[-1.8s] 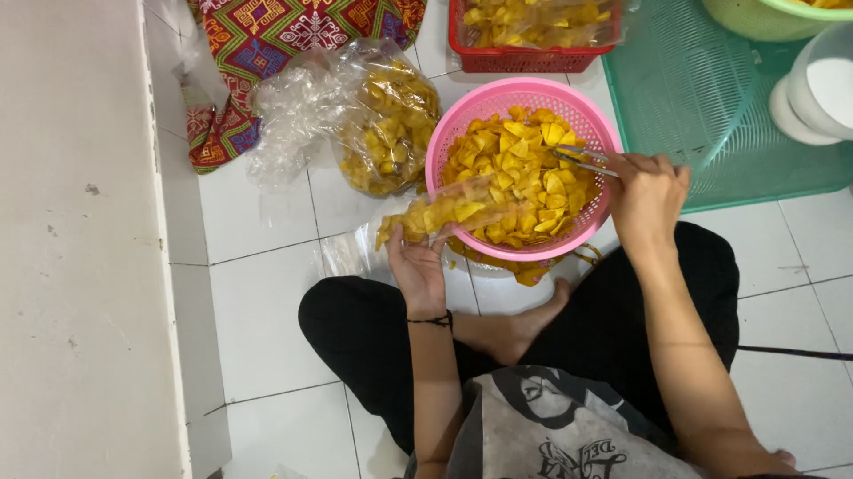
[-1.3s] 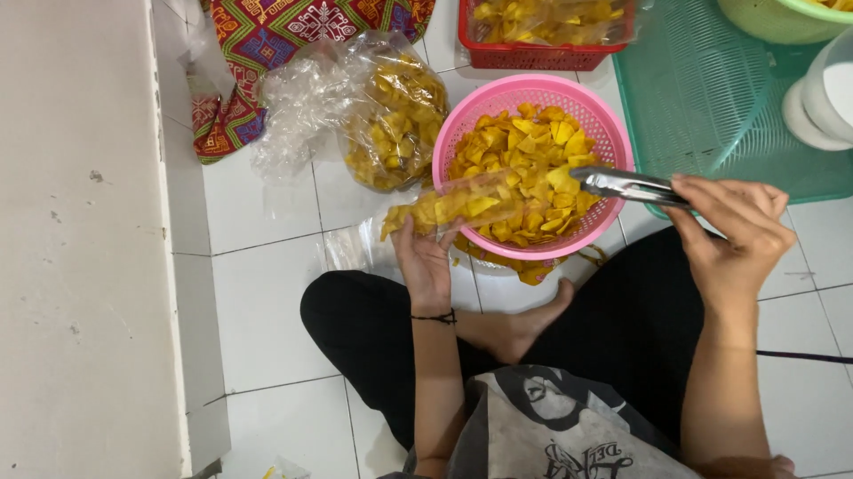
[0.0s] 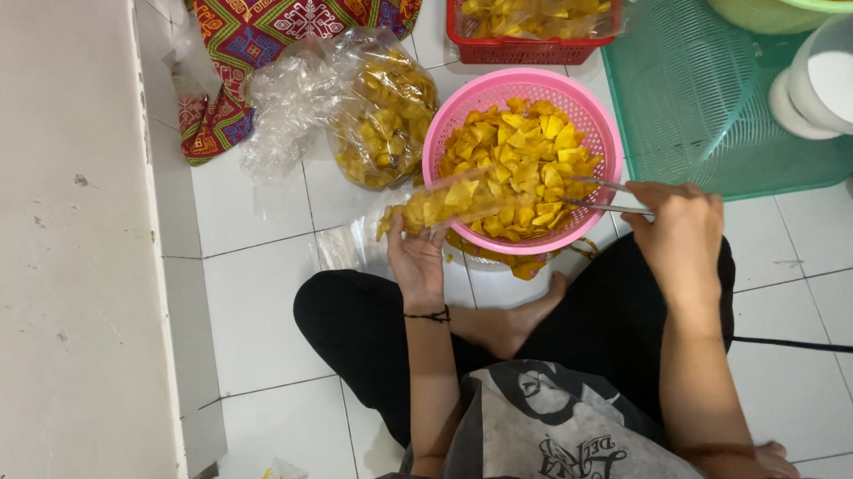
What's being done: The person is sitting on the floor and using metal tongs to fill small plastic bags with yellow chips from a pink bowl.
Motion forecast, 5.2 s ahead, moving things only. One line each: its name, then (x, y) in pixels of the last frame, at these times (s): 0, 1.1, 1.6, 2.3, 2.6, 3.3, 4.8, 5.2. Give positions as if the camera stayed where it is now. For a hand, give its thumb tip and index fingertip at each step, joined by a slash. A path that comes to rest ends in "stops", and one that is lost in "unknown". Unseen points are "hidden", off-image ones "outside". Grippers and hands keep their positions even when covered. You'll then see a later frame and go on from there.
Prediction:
metal tongs: (617, 197) (639, 187) (669, 181) (588, 201) (560, 202) (634, 164) (614, 169) (637, 166)
small narrow plastic bag of chips: (444, 205) (446, 193) (455, 194) (465, 201) (469, 202) (455, 182) stops
left hand: (400, 217)/(407, 205) (396, 214)/(410, 198) (406, 213)/(425, 193) (417, 211)/(432, 195) (423, 211)/(434, 193) (410, 197)/(419, 181) (408, 201)/(420, 191) (406, 200)/(416, 194)
right hand: (637, 220)/(634, 187) (641, 207)/(660, 172) (671, 213)/(702, 175) (628, 220)/(628, 192) (600, 217)/(598, 190) (647, 201)/(669, 160) (630, 194)/(640, 164) (653, 189)/(671, 165)

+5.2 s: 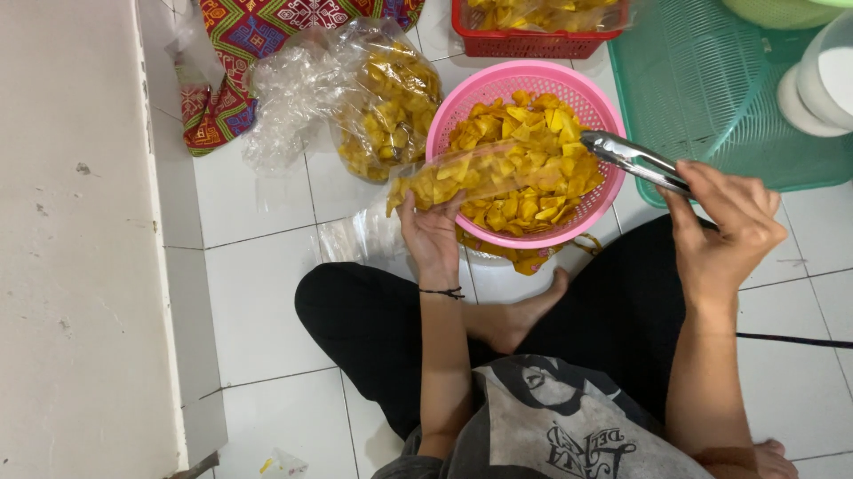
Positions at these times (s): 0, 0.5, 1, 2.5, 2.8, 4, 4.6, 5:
metal tongs: (644, 164) (598, 181) (546, 183) (566, 168) (563, 171) (610, 161) (618, 177) (585, 171)
left hand: (410, 195)/(420, 189) (414, 192)/(420, 188) (432, 191)/(432, 195) (406, 193)/(410, 189) (407, 194)/(409, 187) (408, 197)/(416, 187) (410, 195)/(417, 189) (414, 193)/(427, 181)
right hand: (659, 188)/(679, 163) (649, 177)/(639, 170) (593, 180)/(575, 168) (593, 162)/(576, 162) (592, 166)/(577, 167) (617, 185)/(636, 154) (649, 197)/(662, 172) (619, 177)/(624, 160)

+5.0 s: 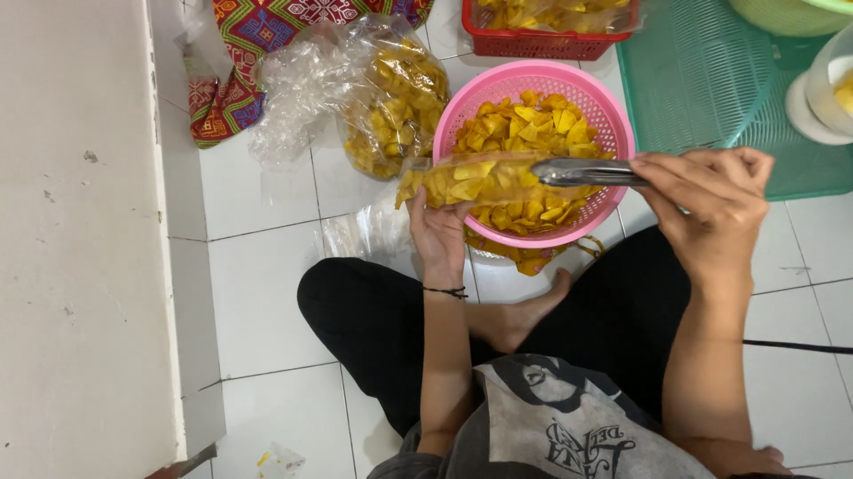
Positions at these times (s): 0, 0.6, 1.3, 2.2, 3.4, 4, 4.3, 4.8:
metal tongs: (596, 173) (574, 164) (607, 171) (612, 181) (644, 164) (563, 170) (593, 162) (591, 144)
right hand: (631, 180)/(636, 162) (610, 178)/(610, 155) (636, 188)/(627, 160) (631, 201)/(627, 170) (668, 203)/(688, 153) (599, 196)/(594, 154) (624, 187)/(631, 147) (614, 178)/(616, 131)

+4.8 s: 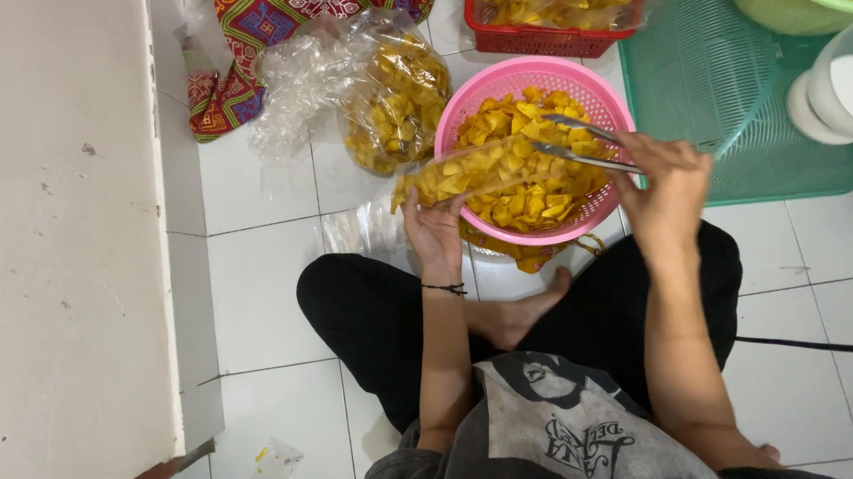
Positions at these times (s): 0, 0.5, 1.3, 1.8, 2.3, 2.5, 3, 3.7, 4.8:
metal tongs: (592, 144) (544, 134) (590, 153) (588, 167) (621, 146) (646, 150) (656, 177) (620, 173) (623, 182)
right hand: (614, 177)/(617, 131) (554, 157)/(555, 129) (614, 187)/(615, 148) (611, 193)/(609, 158) (635, 172)/(651, 146) (645, 177)/(673, 147) (652, 205)/(680, 164) (623, 195)/(649, 160) (679, 187)/(668, 170)

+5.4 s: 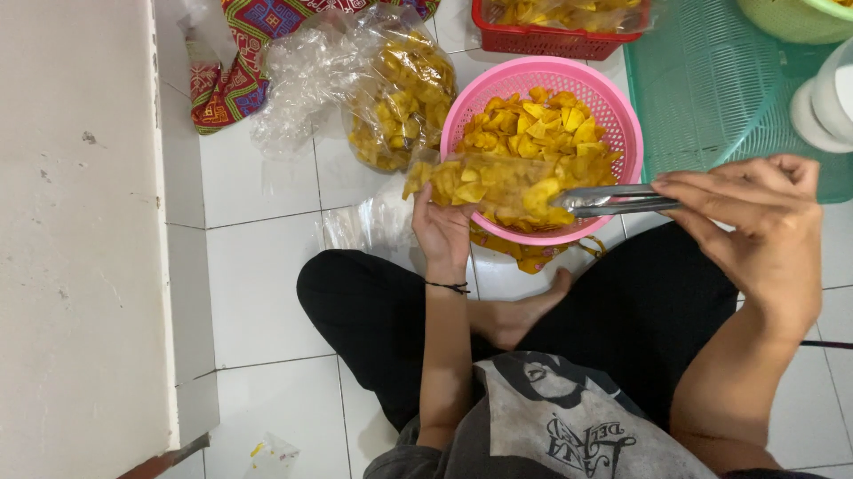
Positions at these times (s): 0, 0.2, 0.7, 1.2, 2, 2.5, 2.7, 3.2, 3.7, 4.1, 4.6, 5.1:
metal tongs: (622, 201) (611, 203) (602, 184) (616, 196) (604, 189) (619, 169) (612, 185) (597, 179) (580, 182) (644, 168) (555, 176) (566, 146)
small narrow plastic bag of chips: (484, 184) (491, 191) (495, 185) (490, 183) (492, 188) (485, 183) (486, 185) (488, 180) (491, 183) (484, 179) (493, 186) (544, 183)
left hand: (428, 187)/(441, 173) (441, 187)/(451, 165) (444, 186)/(450, 178) (439, 186)/(447, 173) (442, 185)/(452, 174) (435, 186)/(448, 171) (429, 187)/(447, 166) (444, 183)/(456, 157) (446, 183)/(454, 163) (425, 187)/(444, 171) (425, 180)/(448, 159) (473, 196)/(486, 173)
right hand: (668, 221)/(663, 186) (653, 223)/(650, 188) (648, 199)/(639, 166) (666, 207)/(651, 179) (643, 206)/(643, 173) (655, 184)/(665, 158) (650, 200)/(658, 170) (634, 193)/(638, 165) (616, 196)/(616, 166) (632, 205)/(679, 154) (544, 213)/(580, 161) (577, 188)/(585, 149)

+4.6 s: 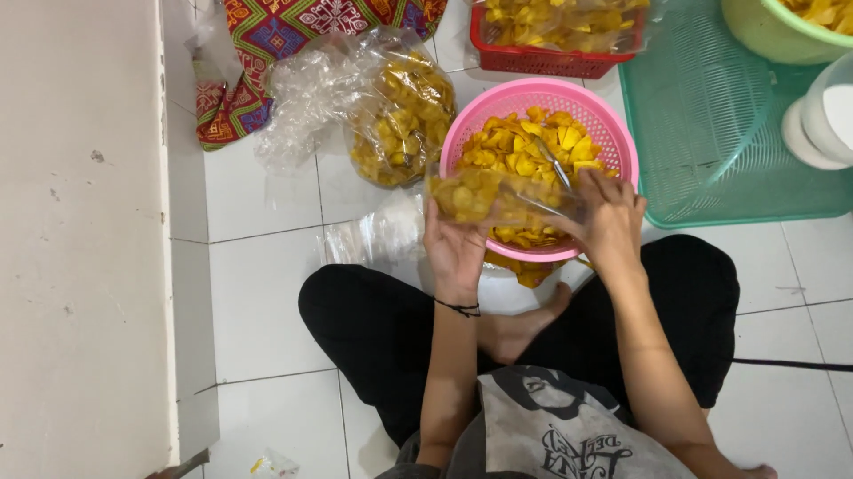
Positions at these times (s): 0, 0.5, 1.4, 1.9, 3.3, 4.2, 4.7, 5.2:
metal tongs: (552, 186) (563, 158) stops
small narrow plastic bag of chips: (490, 197) (541, 195) (730, 136) outside hidden hidden hidden hidden
empty clear plastic bag: hidden hidden hidden hidden (394, 222) (399, 220) (487, 217) (513, 218)
left hand: (423, 192)/(446, 171) (471, 207)/(484, 184) (398, 232)/(396, 206) (404, 236)/(390, 206) (388, 222)/(391, 197) (411, 256)/(402, 247) (372, 221)/(369, 189) (473, 153)/(472, 139)
right hand: (542, 223)/(577, 171) (573, 200)/(580, 161) (794, 110)/(789, 103) outside (435, 271)/(434, 252) (435, 248)/(435, 252) (520, 184)/(512, 166) (543, 192)/(529, 179)

